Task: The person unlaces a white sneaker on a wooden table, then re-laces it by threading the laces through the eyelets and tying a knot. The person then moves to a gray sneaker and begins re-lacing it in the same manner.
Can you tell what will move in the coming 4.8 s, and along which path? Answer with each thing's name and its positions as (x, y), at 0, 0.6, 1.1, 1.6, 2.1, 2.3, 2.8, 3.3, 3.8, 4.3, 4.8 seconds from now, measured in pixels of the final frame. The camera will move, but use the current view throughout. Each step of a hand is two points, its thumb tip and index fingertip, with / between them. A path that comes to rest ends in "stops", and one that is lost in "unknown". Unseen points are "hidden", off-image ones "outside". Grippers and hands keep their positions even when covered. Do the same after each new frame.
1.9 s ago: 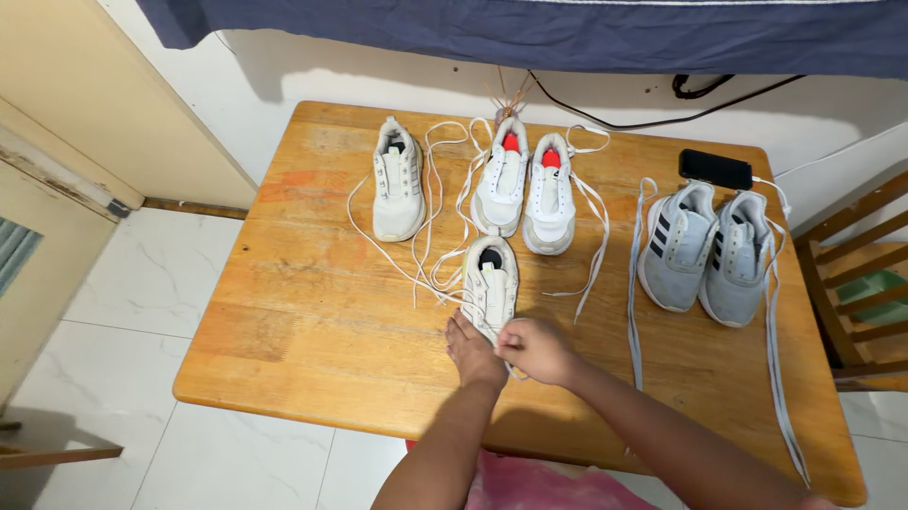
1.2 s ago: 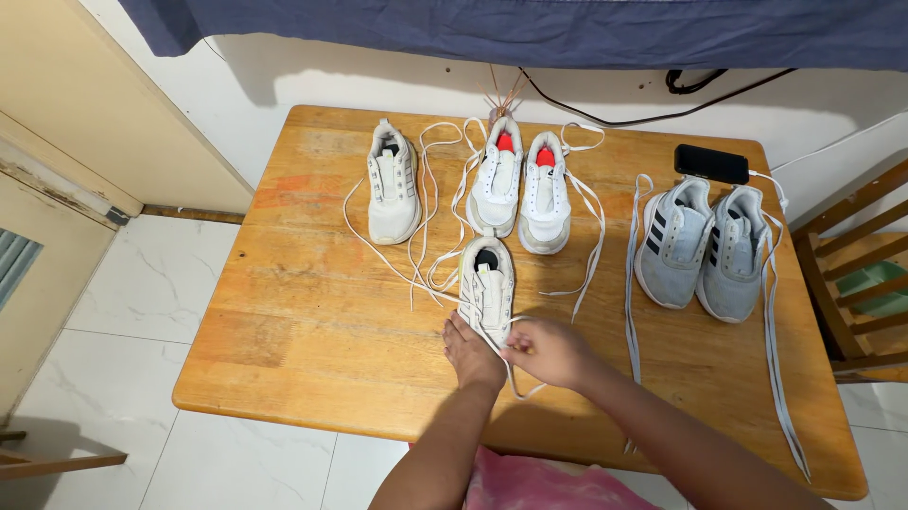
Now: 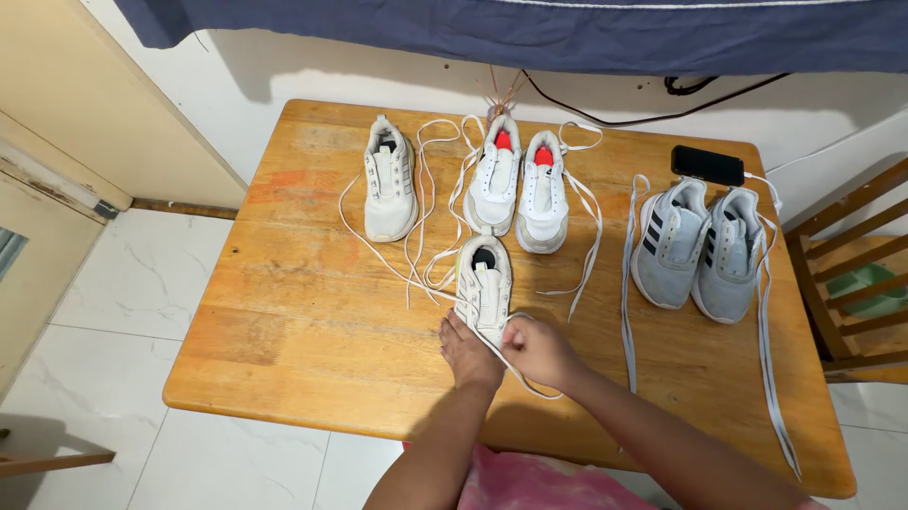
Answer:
off-white sneaker: (482, 290) (479, 286) (481, 292) (481, 292) (480, 292) (479, 292) (483, 292) (483, 305) stops
off-white shoelace: (497, 348) (484, 334) (516, 322) stops
left hand: (502, 344)/(444, 312) (489, 338)/(443, 310) (509, 352)/(445, 312) (508, 352)/(445, 311) (508, 352)/(444, 312) (507, 352)/(442, 311) (512, 351)/(445, 310) (473, 344)/(446, 316) (468, 351)/(445, 318) (465, 351)/(470, 334) (491, 358)/(485, 340)
right hand: (501, 348)/(504, 343) (481, 348)/(487, 348) (647, 317)/(635, 329) (878, 292)/(868, 287) (826, 328)/(823, 326) (827, 329)/(826, 328) (697, 272)/(696, 260) (493, 360)/(513, 351) (492, 366)/(511, 357) (486, 356)/(508, 357) (494, 350)/(509, 344)

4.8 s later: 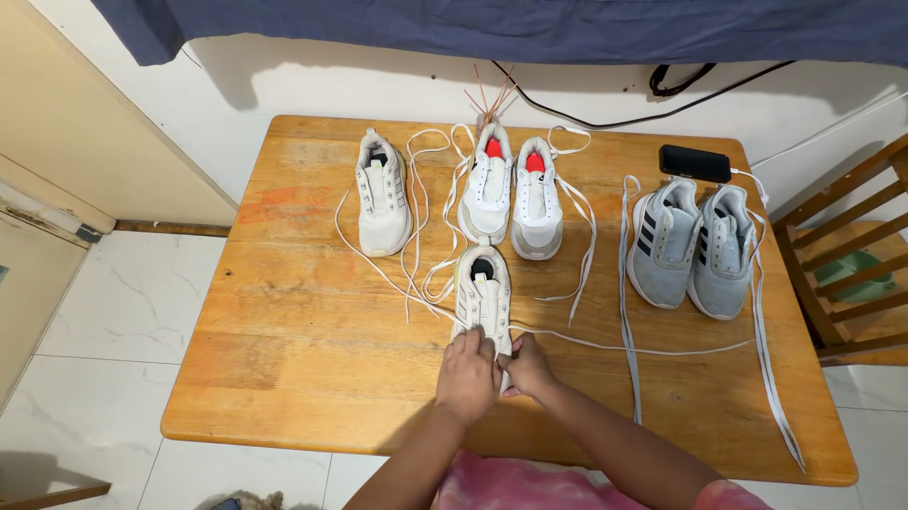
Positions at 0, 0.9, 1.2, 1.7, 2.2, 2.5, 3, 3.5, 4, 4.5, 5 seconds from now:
off-white shoelace: (514, 329) (491, 354) (487, 357) (494, 360) (516, 369) (504, 374) (506, 371) (504, 378) (496, 384) (442, 300) (440, 278)
left hand: (495, 364)/(488, 347) (492, 382)/(492, 375) (488, 375)/(478, 370) (510, 382)/(501, 376) (559, 422)/(559, 415) (484, 365)/(494, 355) (489, 372)/(495, 363) (508, 404)/(509, 406) (462, 368)/(461, 360) (239, 162)/(246, 156) (264, 114)/(286, 105)
right hand: (497, 355)/(512, 348) (491, 349)/(514, 346) (492, 353)/(518, 350) (498, 354)/(517, 350) (488, 356)/(513, 349) (491, 355)/(518, 352) (499, 351)/(519, 349) (491, 350)/(517, 349) (490, 350)/(516, 350) (490, 350)/(514, 349) (525, 304)/(525, 311)

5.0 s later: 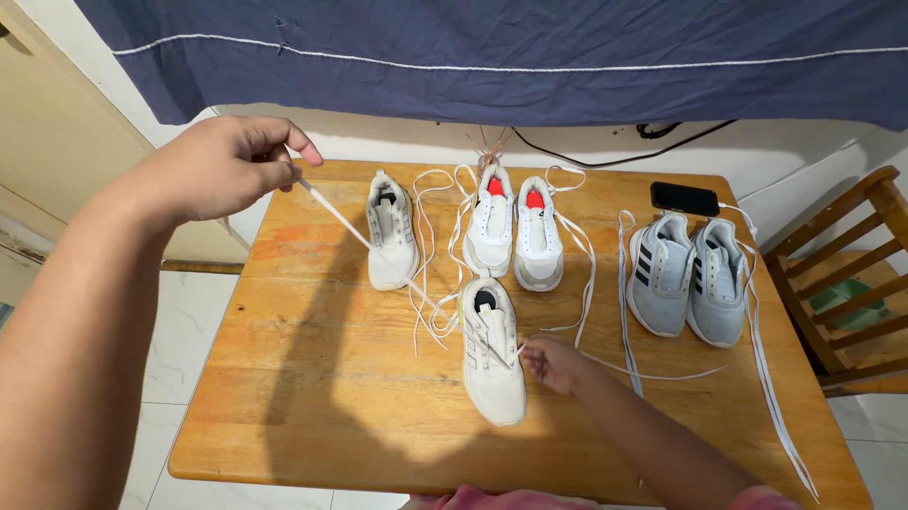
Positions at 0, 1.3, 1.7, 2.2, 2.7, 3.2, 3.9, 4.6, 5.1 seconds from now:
off-white shoelace: (443, 315) (476, 379) (481, 381) (444, 381) (495, 379) (437, 394) (356, 367) (505, 286) (565, 215)
left hand: (291, 172)/(310, 164) (343, 302)/(346, 294) (418, 322)/(417, 297) (501, 388)/(498, 365) (494, 387)/(491, 383) (405, 418)/(401, 418) (291, 378)/(295, 375) (494, 244)/(504, 243) (589, 135)/(595, 142)
right hand: (525, 339)/(526, 345) (604, 265)/(598, 267) (552, 323)/(555, 310) (514, 383)/(496, 318) (513, 385)/(488, 314) (511, 385)/(487, 314) (510, 387)/(486, 316) (509, 388)/(486, 315) (503, 387)/(487, 344)

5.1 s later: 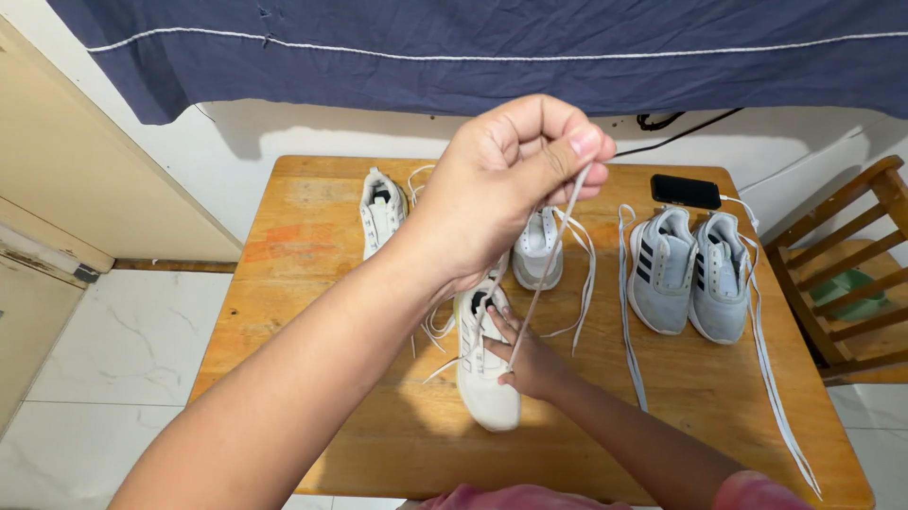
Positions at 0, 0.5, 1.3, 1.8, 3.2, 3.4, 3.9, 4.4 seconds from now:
off-white shoelace: (565, 220) (509, 226) (451, 212) (468, 203) (477, 261) (545, 300) (577, 353) (588, 353)
left hand: (590, 135)/(596, 142) (508, 52)/(516, 75) (436, 109)/(447, 121) (472, 108)/(483, 123) (397, 135)/(419, 116) (525, 198)/(535, 190) (560, 304)/(563, 302) (524, 351)/(536, 332)
right hand: (502, 386)/(485, 343) (499, 390)/(488, 355) (502, 383)/(504, 379) (485, 386)/(496, 339) (614, 341)/(604, 359) (593, 377)/(582, 386) (560, 404)/(553, 397) (554, 391)/(549, 379)

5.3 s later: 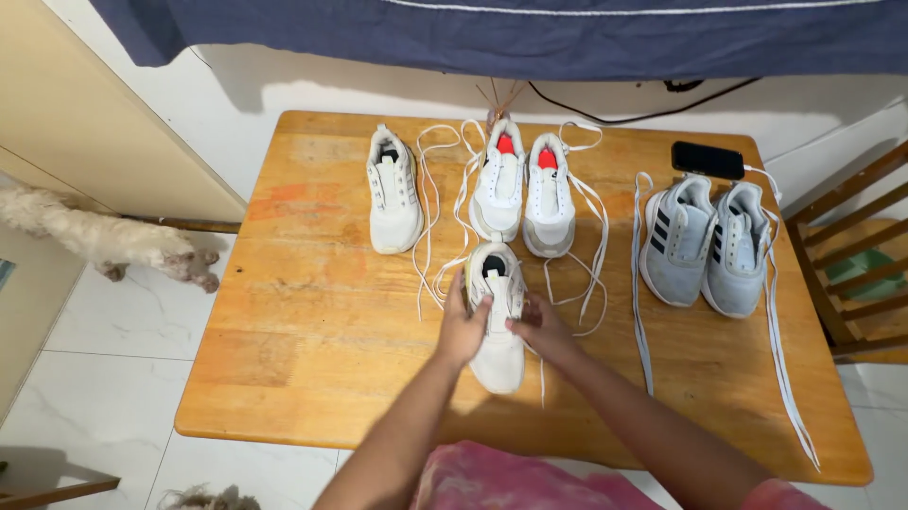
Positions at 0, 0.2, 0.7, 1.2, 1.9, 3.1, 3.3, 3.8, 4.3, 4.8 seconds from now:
off-white sneaker: (497, 316) (495, 314) (494, 310) (497, 317) (513, 233) (286, 149) (288, 158) (333, 186) (342, 192) (344, 200)
off-white shoelace: (589, 315) (589, 315) (561, 334) (572, 303) stops
left hand: (490, 297)/(461, 267) (493, 316)/(467, 294) (496, 329)/(463, 297) (501, 314)/(480, 316) (488, 244)/(476, 228) (274, 156)/(264, 143) (274, 158)/(266, 149) (321, 186)/(314, 184) stops
right hand: (510, 323)/(525, 298) (505, 330)/(515, 307) (555, 326)/(559, 320) (515, 322)/(533, 292) (565, 229)/(520, 227) (430, 259)/(421, 247) (480, 295)/(472, 287) (516, 330)/(514, 324) (469, 314)/(464, 308) (407, 237)/(405, 232)

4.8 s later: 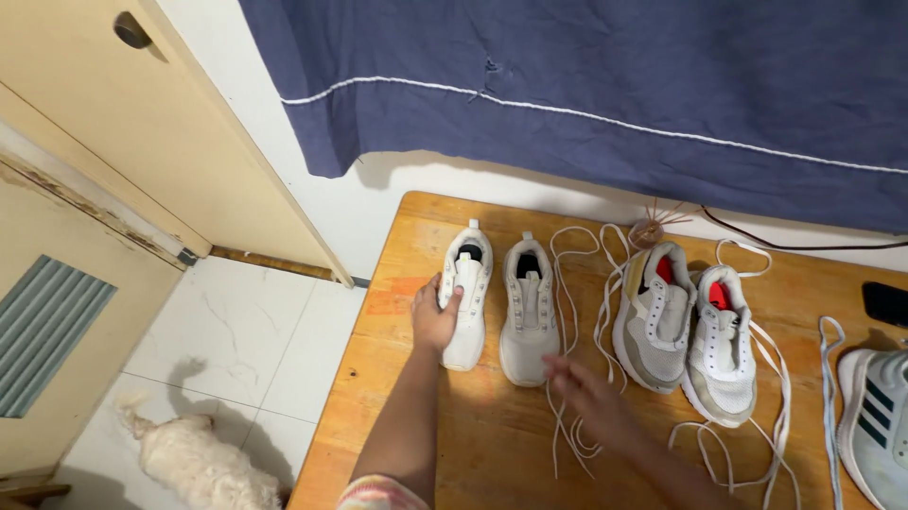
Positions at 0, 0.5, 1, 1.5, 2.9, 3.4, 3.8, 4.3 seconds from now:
off-white shoelace: (717, 456) (717, 456) (717, 456) (717, 456) (743, 464) (653, 396) (546, 381) (457, 317)
left hand: (462, 292)/(440, 276) (482, 301)/(448, 272) (685, 330)/(656, 269) (790, 489)/(760, 418) outside outside (533, 462)/(563, 453) (434, 398)/(456, 390)
right hand: (563, 381)/(550, 363) (571, 319)/(558, 300) (773, 379)/(757, 352) (805, 495)/(806, 470) (757, 431)/(743, 432) (703, 328)/(681, 321) (621, 263)/(568, 268) (486, 183)/(449, 197)

